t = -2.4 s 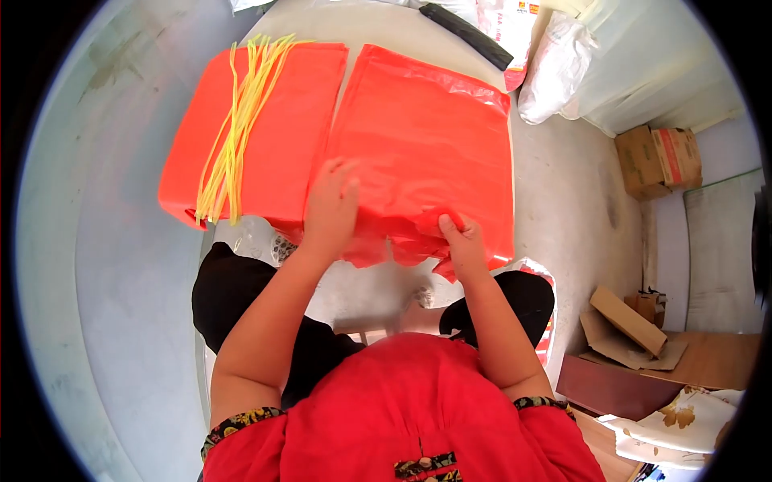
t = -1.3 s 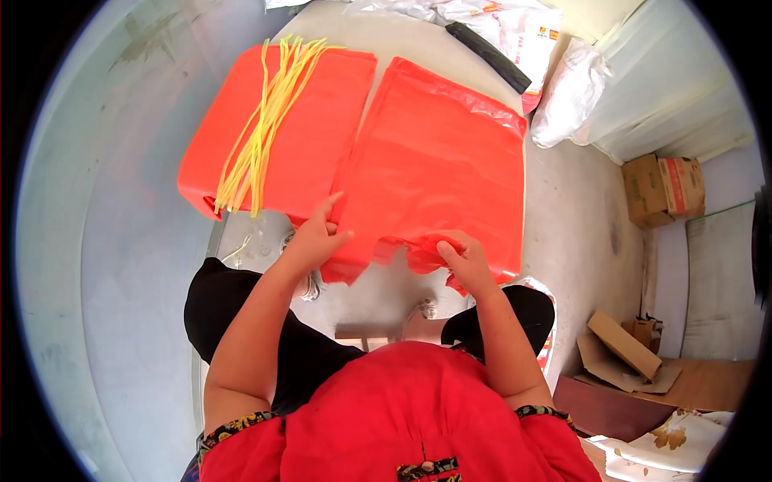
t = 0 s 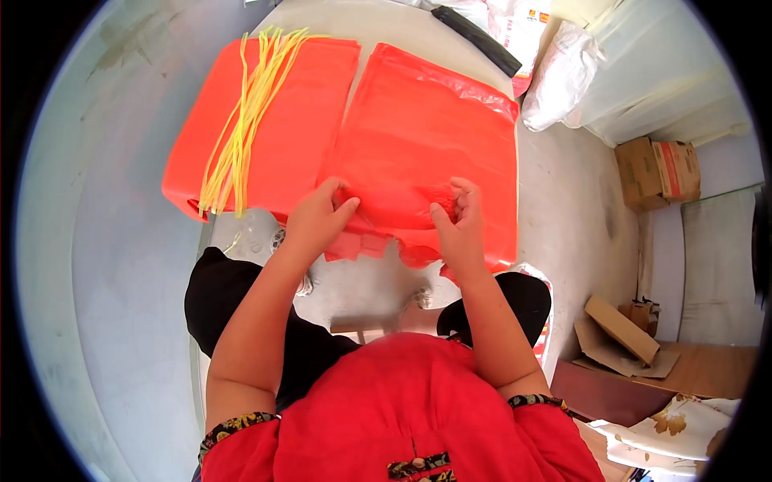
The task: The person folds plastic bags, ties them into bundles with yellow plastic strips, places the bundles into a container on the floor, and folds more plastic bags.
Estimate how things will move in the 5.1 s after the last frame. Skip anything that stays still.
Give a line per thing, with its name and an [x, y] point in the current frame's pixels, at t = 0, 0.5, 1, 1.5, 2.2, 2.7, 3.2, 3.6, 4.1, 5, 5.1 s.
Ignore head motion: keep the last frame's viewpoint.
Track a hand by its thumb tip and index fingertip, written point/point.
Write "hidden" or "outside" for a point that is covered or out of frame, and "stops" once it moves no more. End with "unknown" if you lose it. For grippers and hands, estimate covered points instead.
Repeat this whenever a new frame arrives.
red plastic bag: [422, 149] [432, 151] [434, 152] [436, 155] [441, 159] [444, 160] [444, 161] [443, 160] [439, 152] stops
left hand: [355, 201]/[344, 194] [379, 203]/[379, 186] [405, 242]/[426, 221] [400, 248]/[427, 222] [408, 237]/[415, 226] [412, 233]/[430, 221] [408, 237]/[420, 227] [406, 242]/[427, 229] [403, 244]/[429, 232] [416, 242]/[424, 234] [418, 240]/[426, 230]
right hand: [434, 204]/[450, 178] [440, 221]/[446, 201] [447, 224]/[451, 203] [447, 255]/[441, 233] [481, 220]/[468, 211] [524, 222]/[525, 212] [502, 245]/[518, 227] [489, 300]/[498, 279] [465, 210]/[454, 202] [439, 219]/[436, 197] [438, 217]/[434, 198]

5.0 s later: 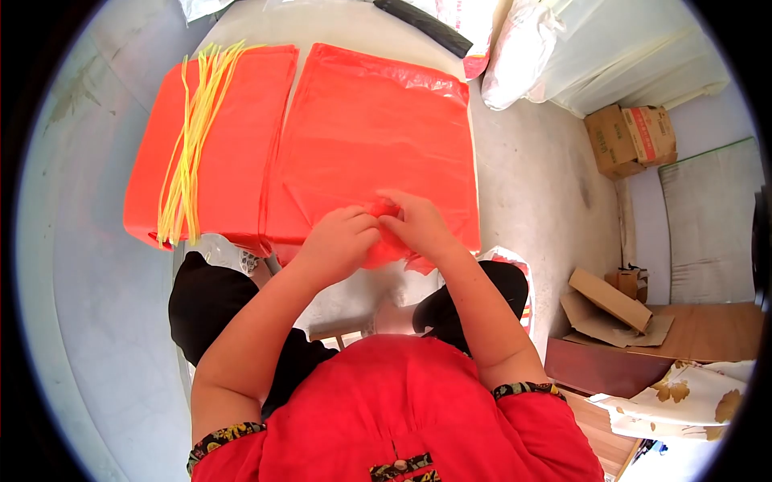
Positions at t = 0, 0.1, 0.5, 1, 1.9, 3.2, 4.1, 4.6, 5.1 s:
red plastic bag: [378, 147] [379, 147] [380, 144] [382, 145] [379, 143] [384, 167] [394, 180] stops
left hand: [364, 246]/[371, 237] [366, 243]/[373, 232] [373, 224]/[371, 210] [368, 232]/[373, 213] [332, 212]/[331, 200] [299, 214]/[313, 190] [312, 164]/[309, 162] [301, 178]/[298, 152] [318, 177]/[318, 154]
right hand: [386, 219]/[382, 196] [385, 216]/[381, 197] [395, 245]/[389, 234] [396, 249]/[390, 226] [413, 220]/[405, 208] [451, 227]/[435, 202] [468, 196]/[468, 186] [467, 198]/[465, 183] [462, 197]/[465, 176]

